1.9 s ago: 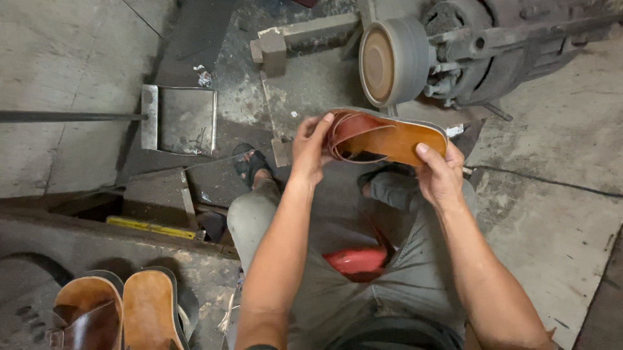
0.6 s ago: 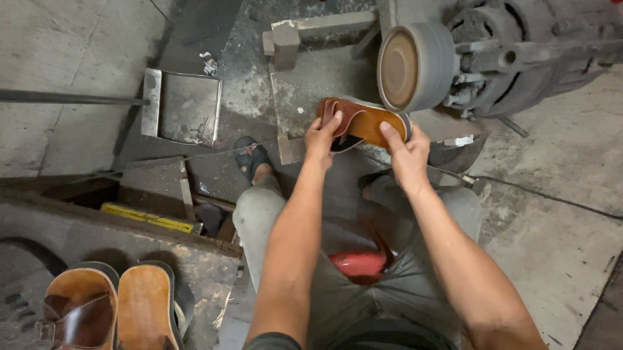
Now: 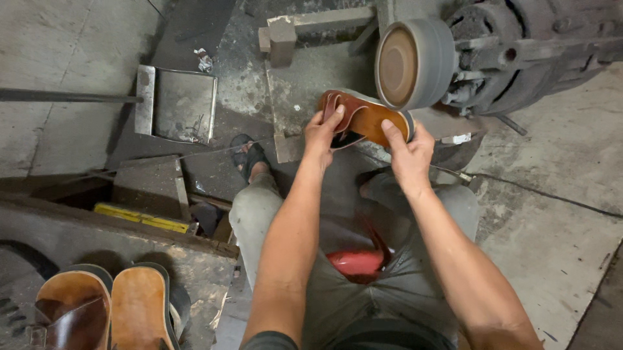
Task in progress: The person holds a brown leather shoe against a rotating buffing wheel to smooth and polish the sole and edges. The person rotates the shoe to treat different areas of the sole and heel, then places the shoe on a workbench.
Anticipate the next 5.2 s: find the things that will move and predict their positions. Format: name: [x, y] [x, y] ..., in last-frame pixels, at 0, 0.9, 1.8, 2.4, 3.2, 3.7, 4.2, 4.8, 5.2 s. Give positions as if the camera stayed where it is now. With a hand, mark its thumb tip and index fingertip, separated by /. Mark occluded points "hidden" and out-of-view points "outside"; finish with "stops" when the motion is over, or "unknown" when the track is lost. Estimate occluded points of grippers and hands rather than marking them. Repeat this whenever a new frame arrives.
brown leather sandal: [366, 120] [392, 126] [364, 120] [363, 118] [391, 125] [407, 138] [403, 131] [390, 125] [392, 127]
left hand: [343, 106]/[335, 108] [365, 108]/[358, 107] [343, 107]/[335, 107] [342, 104]/[333, 105] [364, 109]/[354, 106] [382, 119]/[372, 113] [379, 116]/[370, 111] [369, 109]/[359, 105] [366, 110]/[358, 107]
right hand: [385, 122]/[392, 130] [408, 134]/[416, 138] [384, 122]/[389, 128] [386, 121]/[391, 130] [410, 133]/[417, 135] [428, 152]/[434, 152] [424, 147]/[431, 151] [410, 133]/[418, 141] [410, 134]/[417, 141]

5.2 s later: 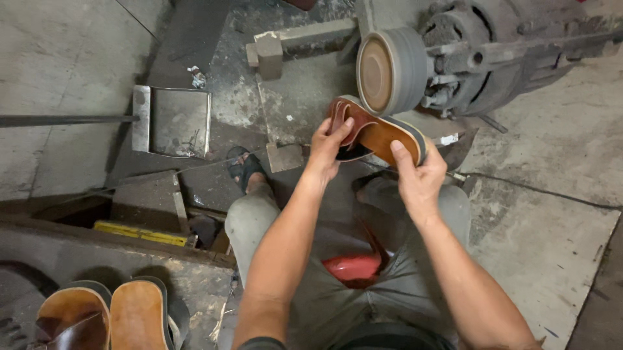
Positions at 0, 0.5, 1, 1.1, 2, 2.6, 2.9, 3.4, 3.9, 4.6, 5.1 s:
brown leather sandal: [377, 132] [358, 134] [353, 129] [355, 129] [370, 128] [392, 148] [383, 137] [357, 121] [377, 133] [386, 141] [370, 127]
left hand: [352, 117]/[345, 114] [339, 126]/[336, 130] [339, 130]/[338, 132] [338, 127]/[337, 130] [349, 114]/[343, 115] [370, 126]/[362, 122] [360, 120]/[352, 117] [337, 110]/[329, 109] [358, 117]/[349, 114] [367, 124]/[358, 120] [351, 115]/[341, 112]
right hand: [392, 139]/[400, 145] [366, 128]/[379, 142] [357, 119]/[374, 135] [360, 120]/[375, 134] [384, 135]/[390, 137] [408, 167]/[417, 168] [391, 150]/[400, 150] [372, 129]/[380, 134] [390, 143]/[398, 150] [400, 157]/[410, 160] [384, 134]/[395, 140]

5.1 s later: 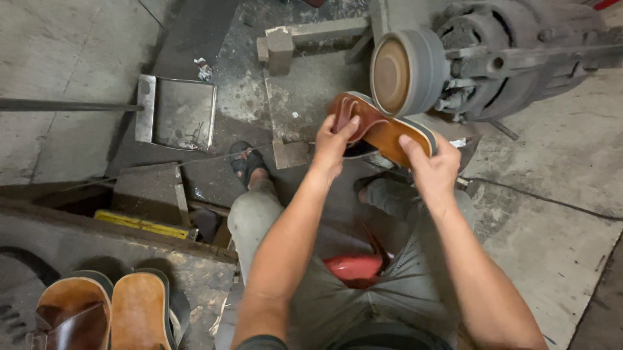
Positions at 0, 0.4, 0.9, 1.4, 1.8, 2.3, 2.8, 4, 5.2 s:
brown leather sandal: [382, 130] [357, 122] [384, 131] [409, 156] [398, 141] [393, 138] [357, 121] [396, 149] [363, 125]
left hand: [362, 117]/[352, 114] [338, 113]/[328, 112] [365, 117]/[354, 114] [390, 138]/[378, 131] [376, 125]/[367, 121] [375, 124]/[364, 119] [338, 111]/[327, 110] [375, 143]/[348, 136] [339, 114]/[327, 111]
right hand: [397, 138]/[407, 145] [378, 125]/[387, 135] [402, 141]/[411, 145] [429, 175]/[439, 177] [412, 157]/[421, 161] [413, 154]/[422, 157] [378, 126]/[387, 136] [437, 157]/[442, 150] [381, 127]/[388, 136]

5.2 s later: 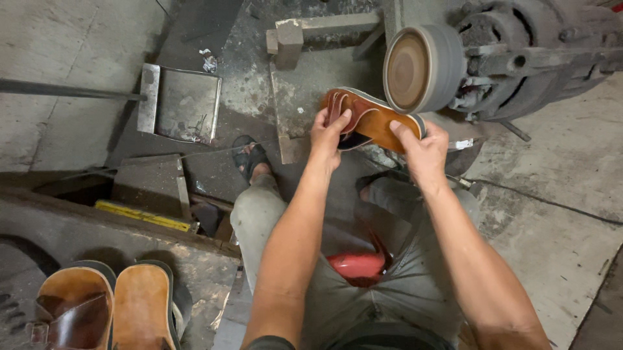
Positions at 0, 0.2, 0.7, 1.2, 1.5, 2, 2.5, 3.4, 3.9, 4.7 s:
brown leather sandal: [372, 121] [376, 119] [394, 130] [420, 156] [431, 176] [397, 138] [398, 135] [422, 169] [393, 127] [412, 149]
left hand: [348, 109]/[334, 105] [352, 110]/[338, 105] [370, 115]/[356, 108] [398, 137]/[383, 122] [405, 148]/[395, 140] [370, 111]/[369, 113] [372, 106]/[370, 110] [400, 135]/[395, 139] [366, 102]/[366, 108] [386, 119]/[385, 122]
right hand: [391, 123]/[398, 132] [394, 123]/[402, 131] [412, 137]/[420, 144] [441, 180]/[451, 182] [449, 207]/[462, 196] [415, 152]/[423, 150] [417, 145]/[427, 150] [435, 197]/[446, 186] [406, 135]/[415, 142] [432, 170]/[439, 160]

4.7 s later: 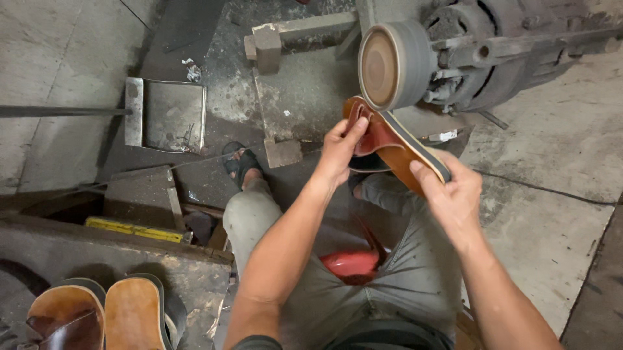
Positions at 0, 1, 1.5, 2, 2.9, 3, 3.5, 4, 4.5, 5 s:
brown leather sandal: [393, 146] [395, 145] [376, 129] [382, 133] [395, 159] [394, 157] [397, 159] [399, 165] [393, 166] [375, 132]
left hand: [367, 118]/[366, 120] [367, 118]/[365, 118] [350, 105]/[350, 109] [351, 109]/[351, 114] [376, 133]/[372, 135] [373, 128]/[370, 131] [377, 130]/[373, 133] [383, 138]/[374, 139] [379, 145]/[366, 147] [349, 108]/[348, 112]
right hand: [412, 165]/[418, 155] [409, 164]/[416, 159] [395, 138]/[403, 135] [404, 146]/[410, 144] [412, 195]/[416, 179] [409, 190]/[414, 174] [412, 194]/[418, 179] [414, 200]/[420, 187] [430, 187]/[429, 172] [391, 144]/[396, 140]

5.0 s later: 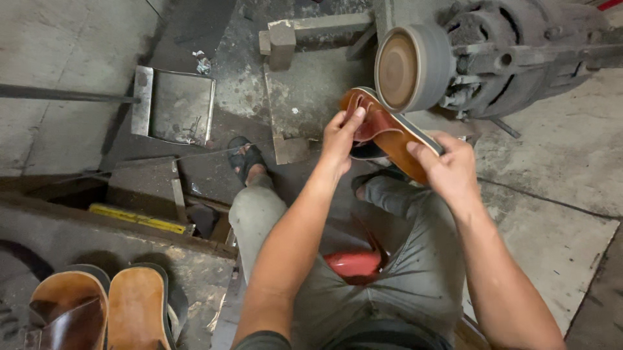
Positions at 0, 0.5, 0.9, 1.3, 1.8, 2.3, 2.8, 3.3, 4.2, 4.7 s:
brown leather sandal: [389, 134] [407, 163] [406, 189] [393, 167] [391, 159] [393, 173] [395, 177] [394, 142] [388, 170] [382, 161]
left hand: [364, 109]/[362, 113] [385, 132]/[378, 133] [404, 172]/[393, 161] [384, 130]/[371, 110] [378, 118]/[367, 100] [393, 147]/[381, 114] [391, 146]/[385, 136] [368, 103]/[365, 104] [389, 137]/[375, 121] [375, 123]/[365, 114]
right hand: [406, 146]/[410, 143] [423, 189]/[430, 181] [426, 212]/[428, 183] [374, 135]/[376, 140] [374, 122]/[378, 131] [387, 153]/[389, 149] [392, 164]/[392, 148] [370, 132]/[378, 130] [381, 142]/[379, 143] [376, 125]/[378, 135]

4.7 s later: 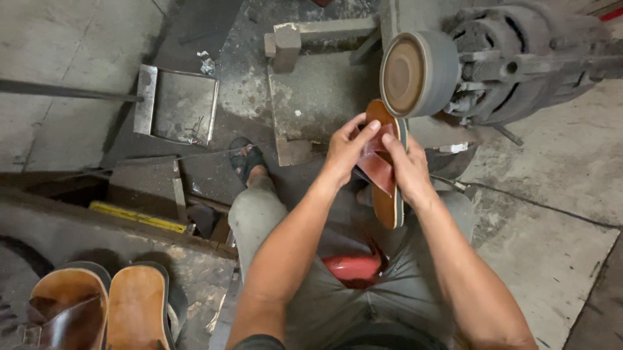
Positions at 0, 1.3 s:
left hand: [379, 126]/[369, 116] [391, 151]/[382, 127]
right hand: [381, 128]/[382, 138] [392, 160]/[393, 156]

